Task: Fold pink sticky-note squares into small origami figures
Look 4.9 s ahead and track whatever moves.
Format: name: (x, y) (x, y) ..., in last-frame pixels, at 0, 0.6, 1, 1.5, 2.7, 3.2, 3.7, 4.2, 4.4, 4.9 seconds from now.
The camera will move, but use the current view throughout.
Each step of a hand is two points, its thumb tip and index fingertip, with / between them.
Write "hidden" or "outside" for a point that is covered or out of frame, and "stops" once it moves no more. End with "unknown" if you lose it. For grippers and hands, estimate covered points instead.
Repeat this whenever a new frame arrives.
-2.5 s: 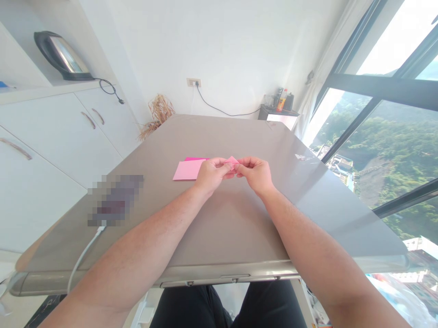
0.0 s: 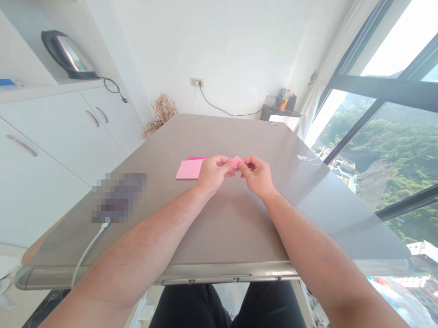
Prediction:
right hand: (238, 163)/(239, 167) (239, 163)/(240, 168) (238, 164)/(239, 169) (240, 162)/(242, 167) (234, 162)/(237, 165) (238, 167)/(239, 170) (238, 166)/(239, 167) (242, 171)/(238, 169) (240, 169)/(238, 166) (236, 167)/(238, 168)

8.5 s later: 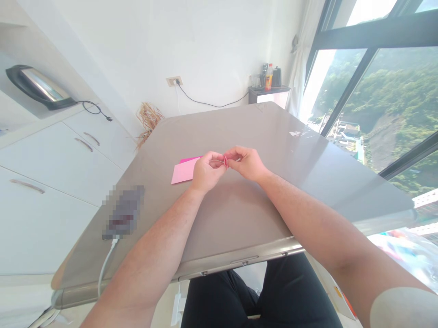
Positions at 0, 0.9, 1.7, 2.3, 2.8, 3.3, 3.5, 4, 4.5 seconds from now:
left hand: (230, 165)/(224, 160) (229, 161)/(224, 159) (229, 162)/(222, 157) (226, 158)/(221, 154) (225, 158)/(222, 154) (223, 154)/(221, 151) (222, 153)/(219, 150) (220, 156)/(220, 151) (223, 158)/(221, 155)

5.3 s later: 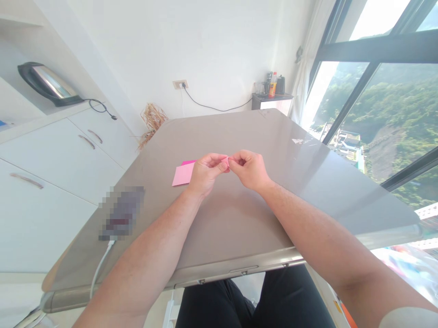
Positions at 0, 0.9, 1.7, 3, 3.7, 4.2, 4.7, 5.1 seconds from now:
right hand: (229, 162)/(231, 167) (221, 164)/(225, 157) (226, 160)/(227, 162) (227, 162)/(229, 164) (226, 160)/(229, 162) (228, 163)/(231, 167) stops

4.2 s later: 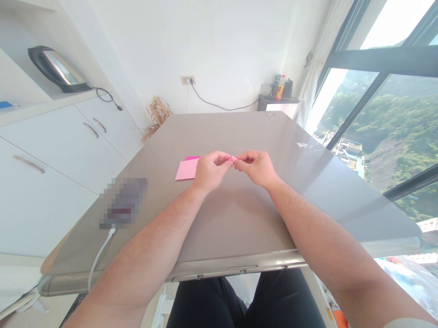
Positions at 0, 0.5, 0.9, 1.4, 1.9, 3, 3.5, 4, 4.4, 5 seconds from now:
left hand: (237, 161)/(233, 161) (236, 159)/(232, 159) (236, 161)/(232, 165) (237, 161)/(232, 165) (235, 163)/(235, 160) (239, 162)/(234, 169) (235, 164)/(231, 171) (238, 162)/(233, 167) stops

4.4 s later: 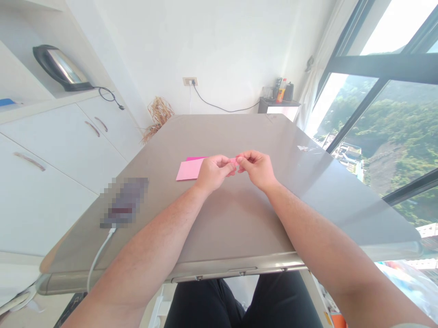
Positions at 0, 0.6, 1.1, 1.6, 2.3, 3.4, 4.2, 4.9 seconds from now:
small folded pink paper: (235, 163) (234, 162) (233, 163) (234, 167) (234, 166) (234, 163) (228, 157) (232, 160)
left hand: (237, 164)/(234, 166) (237, 162)/(234, 167) (235, 165)/(235, 169) (235, 161)/(235, 167) (234, 166)/(235, 171) (235, 165)/(233, 173) (230, 158)/(230, 168) (235, 157)/(235, 158)
right hand: (237, 159)/(237, 161) (238, 161)/(238, 164) (239, 163)/(239, 167) (240, 159)/(238, 163) (240, 163)/(238, 167) (238, 164)/(238, 168) (233, 164)/(226, 161) (237, 159)/(235, 159)

